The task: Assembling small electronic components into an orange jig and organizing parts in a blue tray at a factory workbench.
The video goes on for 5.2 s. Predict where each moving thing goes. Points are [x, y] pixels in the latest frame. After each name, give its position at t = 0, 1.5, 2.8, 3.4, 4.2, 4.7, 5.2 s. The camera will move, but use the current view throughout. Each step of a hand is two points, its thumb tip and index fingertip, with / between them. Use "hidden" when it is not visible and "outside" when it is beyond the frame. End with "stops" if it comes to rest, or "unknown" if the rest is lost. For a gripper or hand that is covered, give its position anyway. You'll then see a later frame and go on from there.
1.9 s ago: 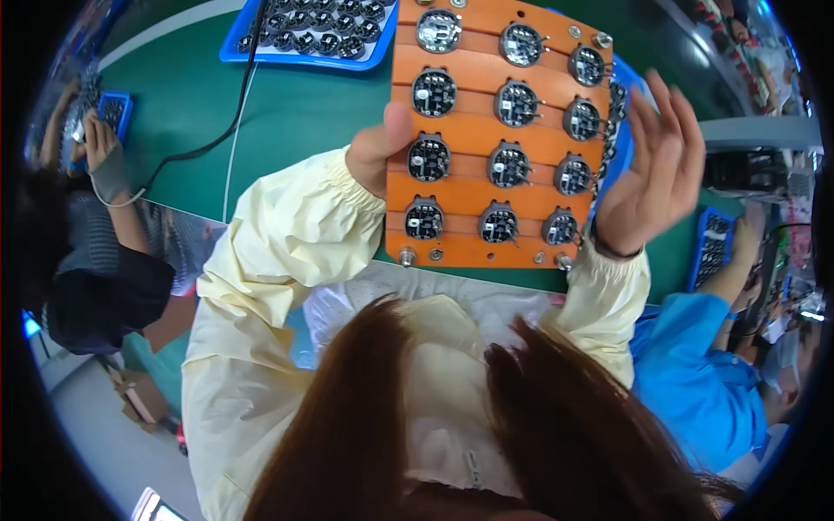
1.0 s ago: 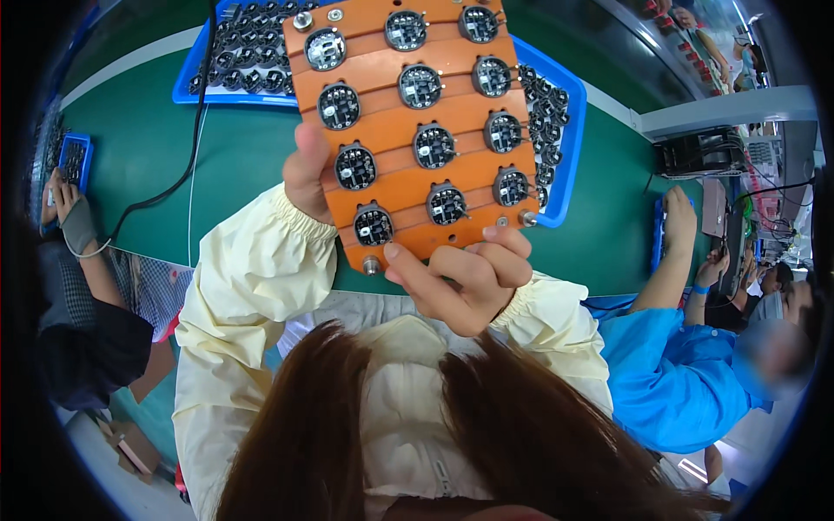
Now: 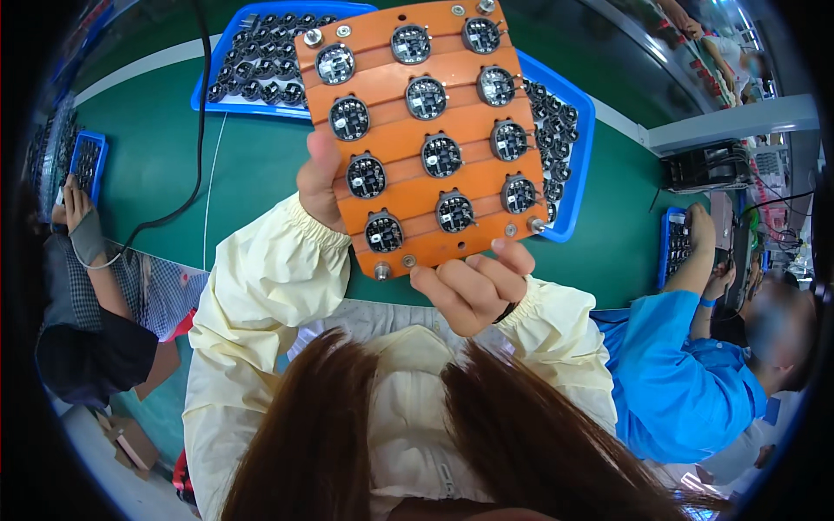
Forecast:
orange jig with round components: [427, 128] [457, 174] [348, 2] [325, 20] [325, 29] [320, 35] [286, 52]
left hand: [309, 130]/[412, 97] [344, 67]/[469, 76] [427, 106]/[450, 107] [423, 117]/[431, 112] [428, 143]/[418, 125] [435, 154]/[431, 135] [271, 118]/[267, 91]
right hand: [433, 274]/[419, 272] [580, 171]/[538, 139] [412, 27]/[401, 11] [371, 40]/[365, 33] [361, 70]/[346, 80] [348, 87]/[337, 104] [462, 437]/[381, 383]

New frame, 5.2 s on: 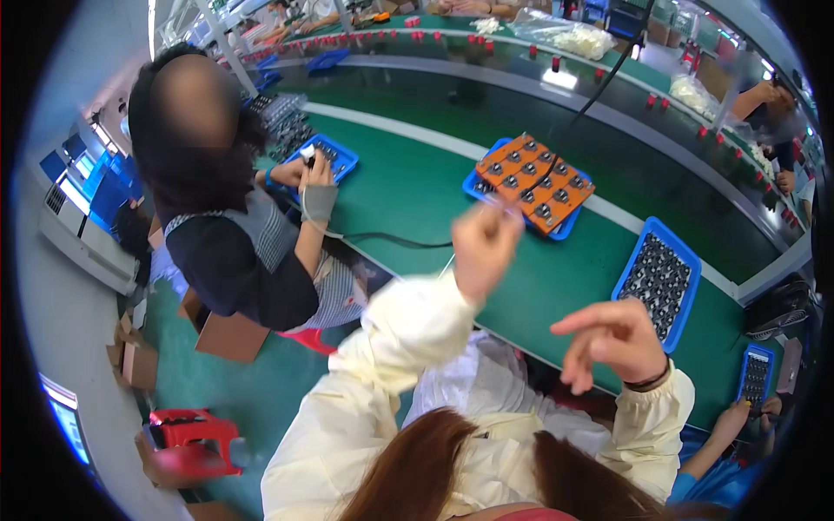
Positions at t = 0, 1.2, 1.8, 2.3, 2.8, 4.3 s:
small round black component: [481, 94] [507, 110] hidden hidden hidden hidden
left hand: [524, 214]/[523, 201] [499, 110]/[495, 94] [638, 310]/[628, 309] [648, 293]/[642, 293] [637, 281]/[632, 281] [625, 294]/[599, 299]
right hand: [592, 341]/[557, 328] [569, 453]/[541, 508] outside/[460, 497] [325, 470]/[276, 452] [563, 352]/[552, 342] [705, 243]/[702, 241]

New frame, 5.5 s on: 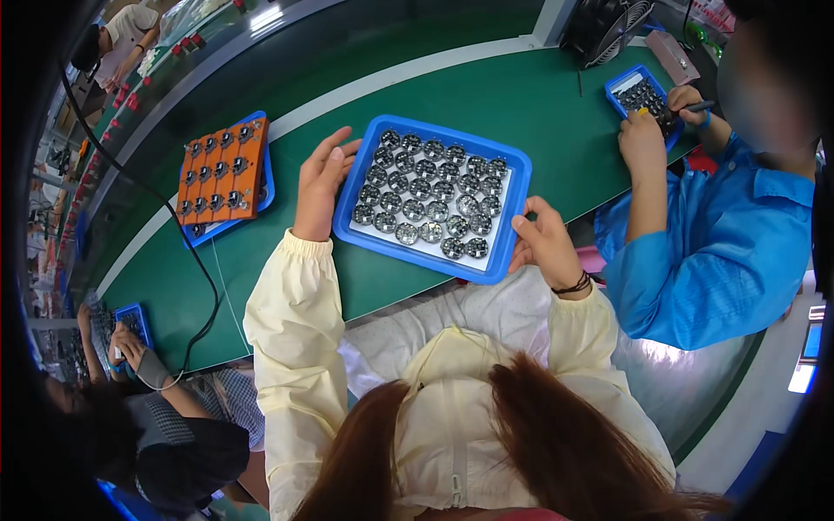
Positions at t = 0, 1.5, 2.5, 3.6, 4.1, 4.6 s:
blue tray of round components: [433, 197] [425, 227] [426, 228] [418, 225] [403, 203] [405, 201]
left hand: [338, 147]/[350, 131] [338, 155]/[348, 147] [329, 150]/[356, 142] [307, 168]/[341, 151] [311, 154]/[347, 147] [315, 153]/[357, 155]
right hand: [513, 216]/[514, 218] [515, 237]/[511, 221] [514, 227]/[513, 205] [404, 107]/[415, 131] [403, 86]/[436, 117] [403, 88]/[430, 122]

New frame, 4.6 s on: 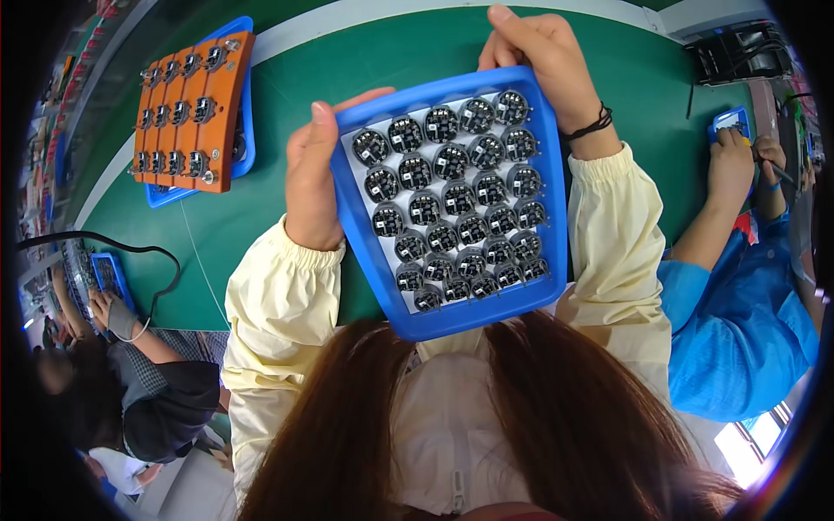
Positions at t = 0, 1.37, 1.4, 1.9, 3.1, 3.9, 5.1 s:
blue tray of round components: [452, 199] [450, 196] [448, 197] [445, 200] [453, 203] [464, 233] [464, 233]
left hand: [317, 94]/[390, 97] [308, 91]/[371, 103] [310, 90]/[373, 103] [307, 87]/[371, 103] [321, 79]/[360, 103] [455, 181]/[464, 160] [459, 150]/[442, 144]
right hand: [493, 14]/[518, 77] [508, 79]/[493, 81] [507, 80]/[493, 83] [505, 81]/[491, 83] [523, 41]/[525, 34] [490, 64]/[498, 57] [497, 156]/[528, 119]

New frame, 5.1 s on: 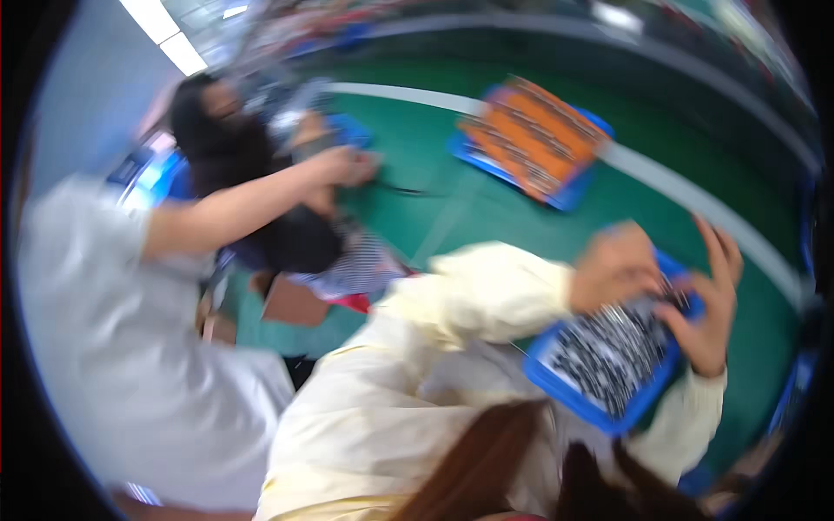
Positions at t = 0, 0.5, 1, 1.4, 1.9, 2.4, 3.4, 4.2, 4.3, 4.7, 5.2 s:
blue tray of round components: [612, 345] [612, 345] [612, 345] [612, 345] [612, 345] [612, 345] [612, 345] [651, 368] [654, 370] [664, 371] [662, 372]
left hand: [654, 293]/[650, 284] [657, 268]/[650, 265] [664, 250]/[657, 248] [666, 272]/[659, 270] [666, 283]/[666, 277] [658, 297]/[660, 289] [664, 289]/[665, 280] [654, 264]/[644, 265] [658, 266]/[652, 269] [665, 267]/[658, 278] [651, 248]/[667, 288]
right hand: [666, 308]/[688, 301] [676, 275]/[679, 273] [688, 255]/[687, 263] [728, 235]/[728, 241] [720, 238]/[723, 239] [717, 229]/[719, 226] [716, 229]/[719, 230] [738, 311]/[736, 312] [741, 320]/[736, 318] [748, 332]/[742, 324] [749, 336]/[741, 326]

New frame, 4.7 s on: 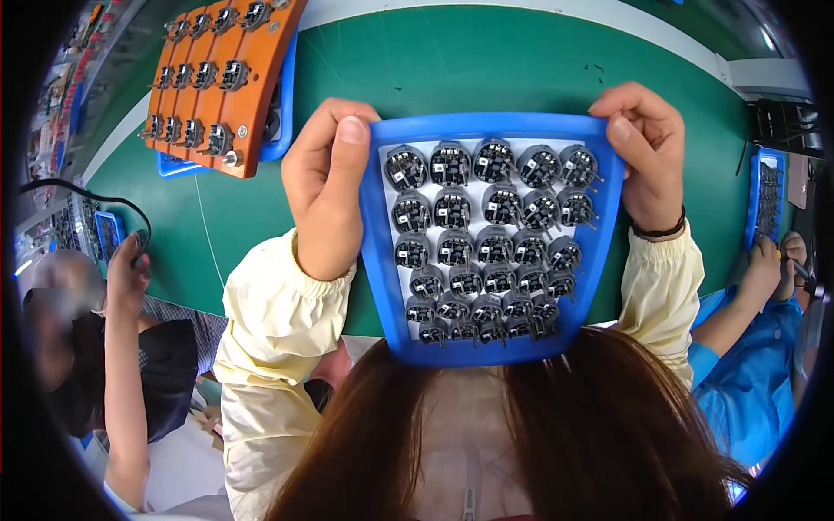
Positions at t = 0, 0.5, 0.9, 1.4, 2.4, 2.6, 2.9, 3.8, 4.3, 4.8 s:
blue tray of round components: [489, 234] [482, 241] [478, 247] [476, 253] [477, 260] [477, 260] [480, 261] [478, 250] [475, 255] [468, 245]
small round black component: [410, 211] [410, 211] [410, 211] [410, 211] [410, 211] [410, 211] [410, 211] [410, 211] [391, 219] [387, 198]
left hand: [358, 118]/[374, 133] [304, 117]/[398, 134] [291, 119]/[402, 129] [279, 122]/[413, 127] [323, 115]/[441, 135] [329, 114]/[438, 134] [328, 114]/[435, 136] [374, 102]/[398, 119] [417, 246]/[388, 224] [402, 214]/[382, 213]
right hand: [606, 119]/[589, 109] [612, 126]/[587, 114] [606, 126]/[583, 112] [607, 129]/[587, 112] [615, 138]/[590, 116] [613, 137]/[588, 117] [612, 137]/[589, 115] [581, 116]/[567, 98] [555, 117]/[557, 100] [547, 111]/[554, 93]

